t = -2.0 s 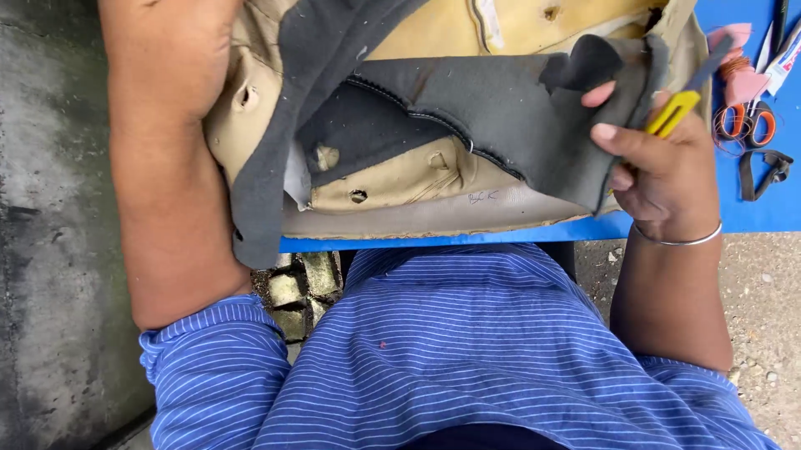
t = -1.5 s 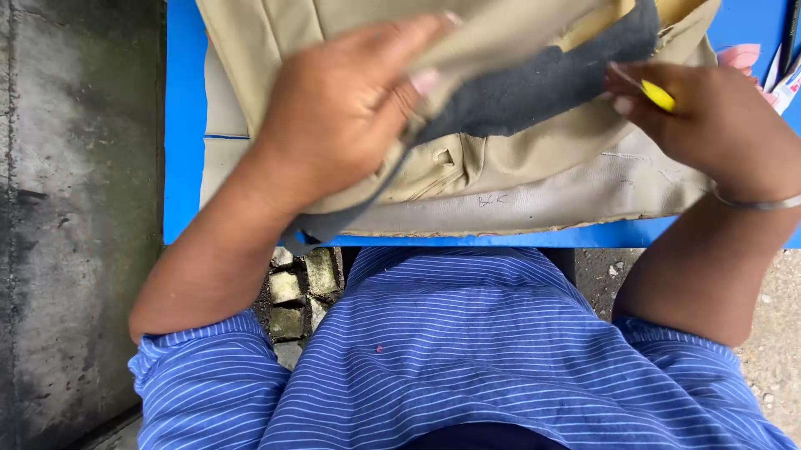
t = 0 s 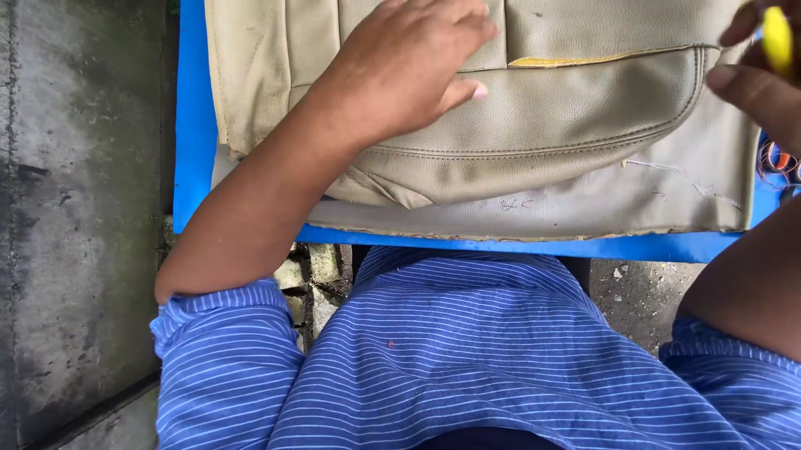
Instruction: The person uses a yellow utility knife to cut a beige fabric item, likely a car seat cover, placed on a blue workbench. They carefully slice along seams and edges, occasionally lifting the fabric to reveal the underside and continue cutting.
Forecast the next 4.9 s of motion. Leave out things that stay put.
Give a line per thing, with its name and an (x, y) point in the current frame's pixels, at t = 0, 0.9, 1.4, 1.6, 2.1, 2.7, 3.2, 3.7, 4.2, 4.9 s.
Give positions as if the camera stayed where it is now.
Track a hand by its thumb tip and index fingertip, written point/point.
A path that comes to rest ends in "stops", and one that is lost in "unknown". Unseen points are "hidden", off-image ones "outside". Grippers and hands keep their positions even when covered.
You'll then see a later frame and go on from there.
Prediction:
yellow utility knife: (684, 82) (583, 49) (558, 79) (545, 80) (536, 83) (558, 80) (558, 75) (546, 83) (587, 66) (603, 62)
left hand: (468, 107)/(481, 44) (482, 79)/(467, 64) (493, 56)/(478, 56) (492, 52)/(479, 52) (493, 51)/(481, 50) (492, 37)/(482, 34) (494, 35)/(484, 33) (493, 40)/(482, 37) (494, 35)/(481, 34) (476, 79)/(467, 38)

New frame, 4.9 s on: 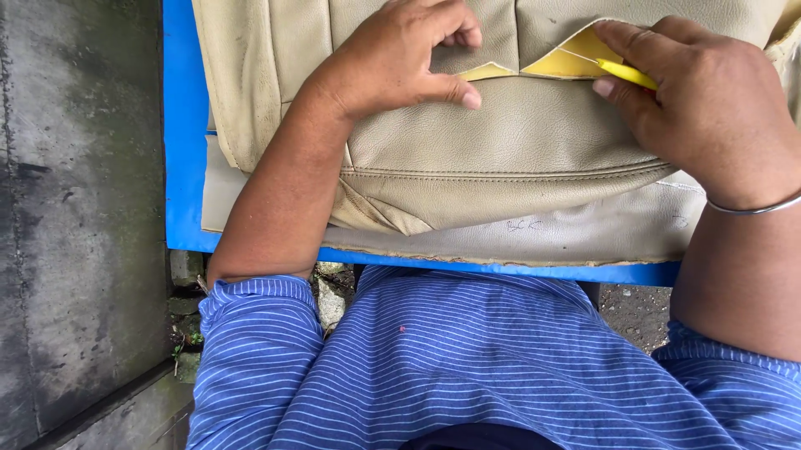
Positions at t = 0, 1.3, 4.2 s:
beige car seat cover: (494, 103) (498, 112) (464, 82)
yellow utility knife: (623, 72) (626, 80) (751, 84)
left hand: (480, 91)/(470, 46) (484, 208)/(530, 121) (456, 172)/(541, 147)
right hand: (603, 87)/(600, 20) (602, 95)/(602, 61) outside

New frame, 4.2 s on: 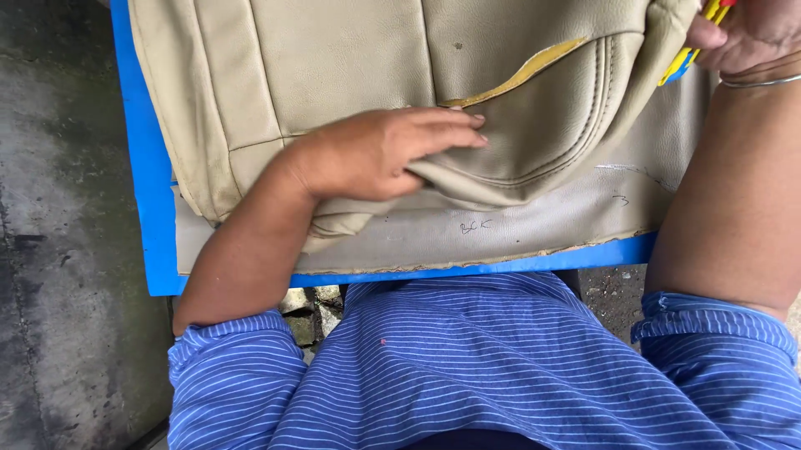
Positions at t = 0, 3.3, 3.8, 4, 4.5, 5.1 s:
beige car seat cover: (413, 87) (388, 84) (405, 82) (409, 82) (415, 81) (426, 136)
yellow utility knife: (691, 48) hidden hidden hidden outside (505, 120)
left hand: (410, 172)/(482, 136) (259, 121)/(232, 75) (407, 317)/(429, 223) (382, 197)/(367, 101) (483, 178)/(481, 104) (407, 122)/(408, 104)

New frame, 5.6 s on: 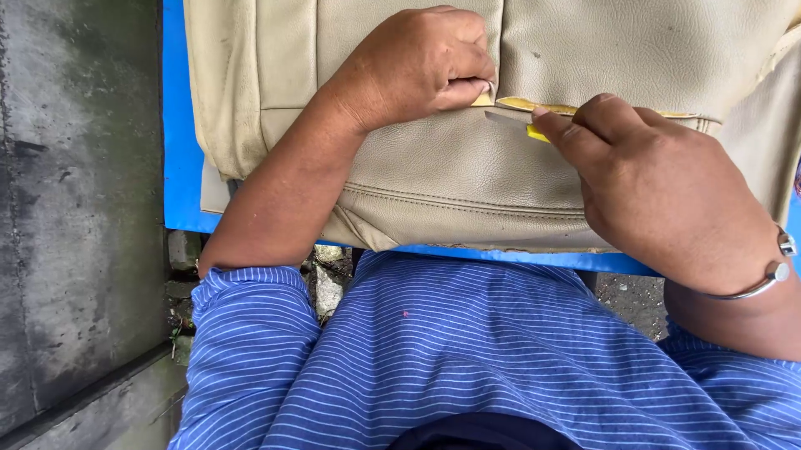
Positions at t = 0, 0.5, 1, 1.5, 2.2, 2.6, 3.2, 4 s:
yellow utility knife: (537, 131) (539, 116) (550, 113) (543, 109) (555, 111) (577, 123) (551, 122) (561, 126)
left hand: (486, 80)/(487, 85) (489, 77)/(488, 81) (492, 68)/(488, 75) (491, 68)/(485, 74) (487, 71)/(486, 78) (456, 93)/(478, 77) (477, 81)/(473, 72) (451, 94)/(466, 74)
right hand: (588, 164)/(542, 113) (591, 158)/(549, 94) (601, 151)/(556, 94) (595, 148)/(545, 92) (603, 147)/(558, 91) (605, 135)/(572, 101) (570, 138)/(555, 105) (588, 142)/(560, 112)

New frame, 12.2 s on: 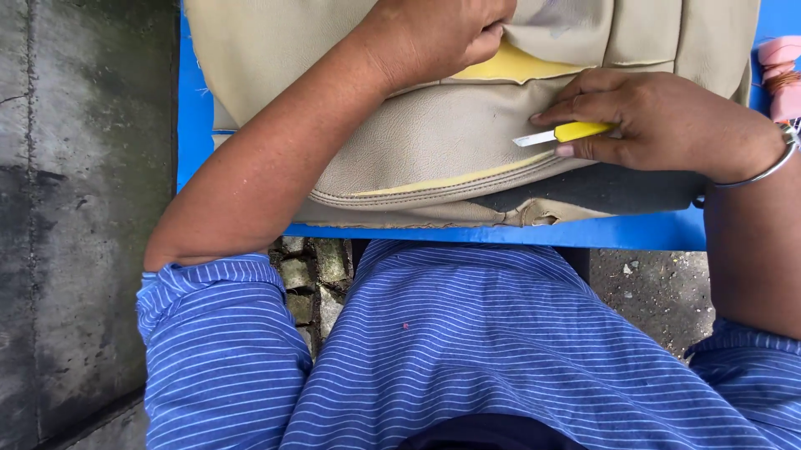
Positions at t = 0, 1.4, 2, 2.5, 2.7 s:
beige car seat cover: (482, 106) (494, 95) (467, 115) (466, 111) (473, 100)
yellow utility knife: (579, 130) (649, 28) (659, 60) (605, 13) (518, 74)
left hand: (486, 33)/(474, 34) (484, 113)/(471, 19) (418, 100)/(413, 90) (424, 100)/(426, 89) (429, 93)/(429, 92)
right hand: (576, 157)/(535, 123) (653, 27)/outside (644, 17)/(636, 46) (618, 18)/(591, 6) (549, 69)/(510, 56)

